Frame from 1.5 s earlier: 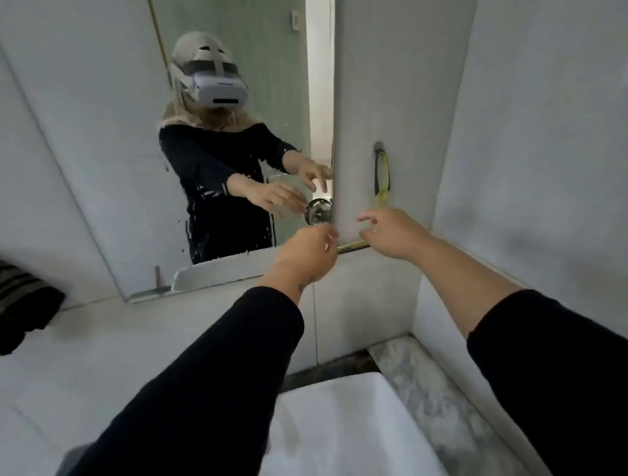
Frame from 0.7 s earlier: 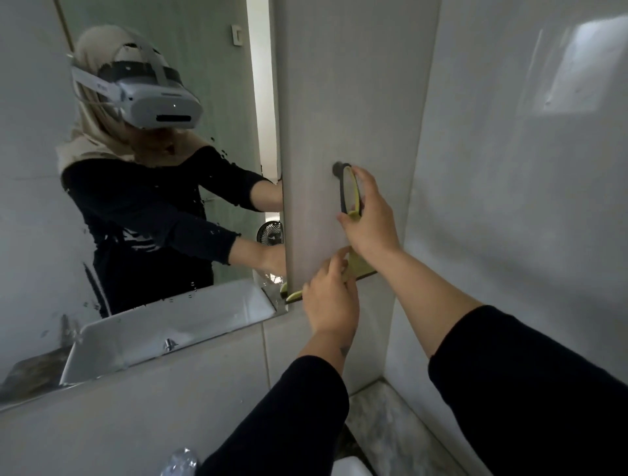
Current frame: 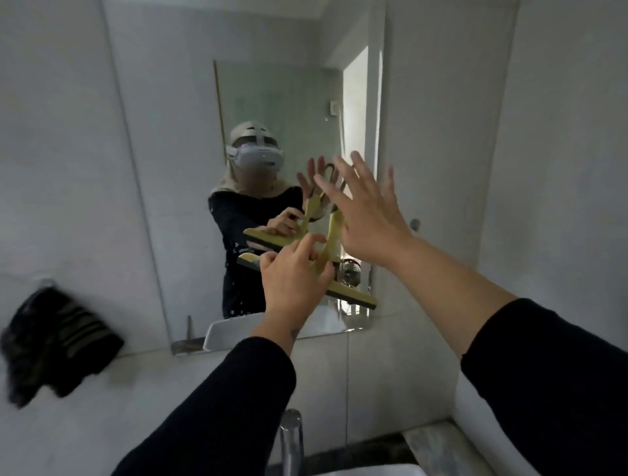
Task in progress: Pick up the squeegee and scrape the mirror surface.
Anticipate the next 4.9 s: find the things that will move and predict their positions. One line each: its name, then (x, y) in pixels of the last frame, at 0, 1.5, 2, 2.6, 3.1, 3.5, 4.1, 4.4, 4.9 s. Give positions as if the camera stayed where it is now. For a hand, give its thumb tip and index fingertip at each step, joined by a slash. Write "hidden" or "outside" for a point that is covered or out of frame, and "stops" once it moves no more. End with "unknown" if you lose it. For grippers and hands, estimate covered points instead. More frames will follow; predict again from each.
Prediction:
yellow squeegee: (327, 260) (201, 23) (306, 25) (330, 73) (202, 82) (215, 92) (325, 108) (324, 137) (223, 154)
left hand: (328, 259)/(322, 241) (197, 181)/(150, 129) (197, 183)/(148, 133) (198, 187)/(148, 137) (195, 190)/(121, 148) (192, 195)/(118, 152) (190, 198)/(120, 154) (193, 197)/(122, 153) (142, 172)/(131, 155)
right hand: (344, 220)/(320, 166) (235, 21)/outside (336, 42)/(315, 14) (323, 93)/(332, 62) (200, 105)/(206, 67) (246, 119)/(215, 83) (341, 132)/(327, 101) (320, 163)/(326, 130) (223, 188)/(227, 149)

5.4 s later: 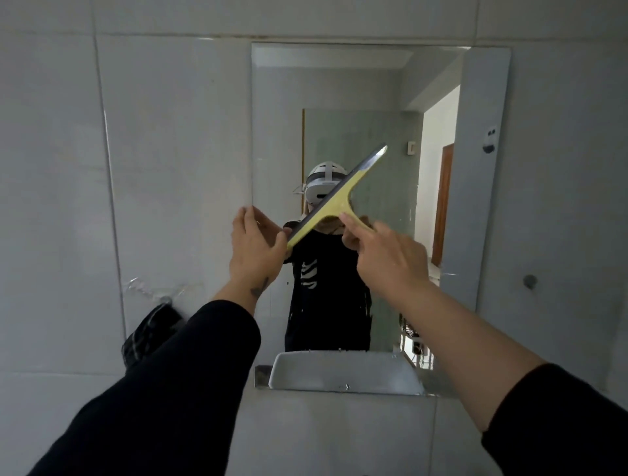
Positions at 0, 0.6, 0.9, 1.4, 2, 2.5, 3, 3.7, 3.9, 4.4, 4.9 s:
yellow squeegee: (345, 208) (441, 228) (429, 257) (327, 272) (375, 288) (436, 309) (374, 353) (349, 385) (374, 393) (432, 410) (437, 434)
left hand: (281, 231)/(248, 207) (298, 253)/(250, 220) (297, 249)/(254, 224) (286, 249)/(263, 232) (286, 308)/(265, 261) (278, 313)/(265, 261) (288, 295)/(269, 259) (300, 338)/(287, 301) (316, 349)/(302, 310) (324, 358)/(314, 316) (323, 359)/(317, 317)
right hand: (369, 240)/(342, 203) (446, 260)/(436, 223) (415, 285)/(422, 250) (326, 309)/(328, 267) (408, 324)/(377, 283) (446, 342)/(434, 302) (362, 374)/(373, 337) (374, 410)/(352, 364) (399, 415)/(377, 370) (443, 433)/(430, 392) (441, 456)/(430, 411)

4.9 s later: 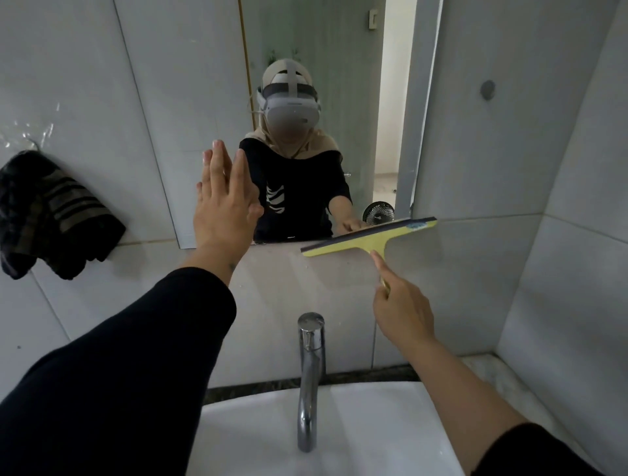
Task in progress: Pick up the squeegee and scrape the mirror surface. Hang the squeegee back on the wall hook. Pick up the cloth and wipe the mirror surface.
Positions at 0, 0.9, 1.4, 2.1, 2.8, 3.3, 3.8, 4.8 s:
yellow squeegee: (375, 248) (597, 125) (519, 149) (487, 132) (475, 29) stops
dark plaid cloth: (54, 216) (54, 216) (54, 216) (54, 216) (54, 216) (54, 216) (63, 219) outside
left hand: (254, 205)/(237, 151) (493, 217)/(520, 185) (484, 221)/(500, 187) (467, 216)/(474, 163) (331, 208)/(341, 198) (43, 198)/(49, 180) (31, 186)/outside outside
right hand: (382, 280)/(373, 242) (525, 228)/(532, 204) (538, 138)/(587, 123) (481, 118)/(494, 95) (360, 177)/(351, 163) (105, 185)/(102, 170) (48, 172)/(38, 151) outside

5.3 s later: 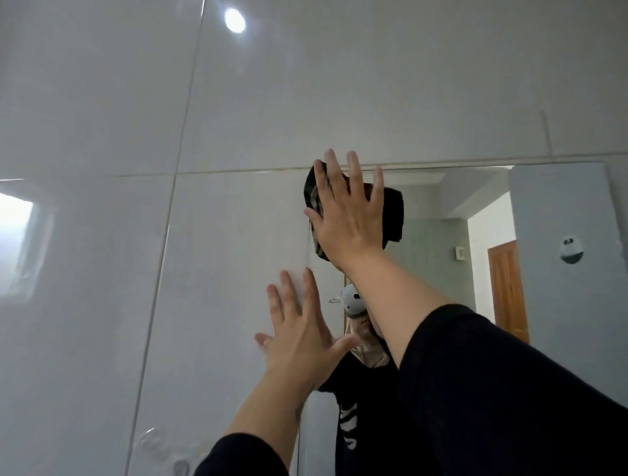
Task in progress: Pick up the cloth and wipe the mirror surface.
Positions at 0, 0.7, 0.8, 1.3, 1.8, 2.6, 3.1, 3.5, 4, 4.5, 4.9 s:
dark plaid cloth: (353, 211) (452, 213) (490, 214) (609, 257) (434, 244) (429, 320) (598, 358) (565, 407) (383, 351) (380, 443) (542, 465)
left hand: (359, 331)/(302, 266) (362, 337)/(306, 267) (362, 336)/(305, 266) (365, 340)/(306, 268) (362, 336)/(307, 267) (320, 379)/(288, 331) (324, 380)/(290, 335) (324, 381)/(289, 335) (324, 383)/(288, 333) outside/(293, 428) outside/(290, 423)
right hand: (307, 206)/(323, 160) (410, 192)/(424, 155) (447, 191)/(465, 154) (586, 217)/(625, 188) (394, 232)/(409, 196) (387, 319)/(389, 277) (560, 321)/(594, 288) (527, 371)/(559, 343) (350, 356)/(355, 310) (346, 459)/(343, 404) (486, 440)/(502, 394)

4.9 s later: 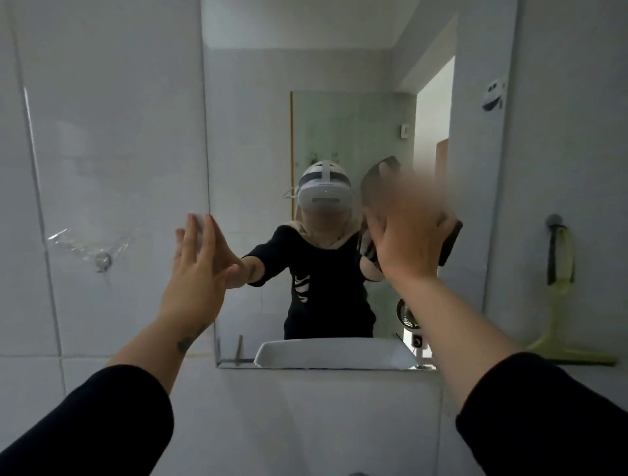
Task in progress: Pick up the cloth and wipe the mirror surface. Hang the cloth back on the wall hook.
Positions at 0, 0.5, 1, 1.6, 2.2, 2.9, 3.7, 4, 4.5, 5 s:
dark plaid cloth: (407, 214) (444, 297) (305, 251) (316, 322) (460, 373) (322, 357) (133, 342) (80, 343) (112, 323) (123, 302)
left hand: (235, 263)/(202, 212) (240, 263)/(206, 213) (240, 333)/(199, 281) (263, 379)/(204, 317) (270, 378)/(208, 322) (241, 387)/(212, 322) (101, 306)/(84, 274) (59, 292)/(75, 273) (35, 285)/(68, 283) (68, 258)/(97, 255)
right hand: (369, 205)/(388, 169) (430, 268)/(464, 246) (274, 258)/(279, 215) (289, 328)/(287, 289) (439, 349)/(475, 326) (299, 366)/(286, 332) (97, 336)/(99, 275) (55, 312)/(67, 259) (100, 287)/(93, 272) (140, 277)/(117, 254)

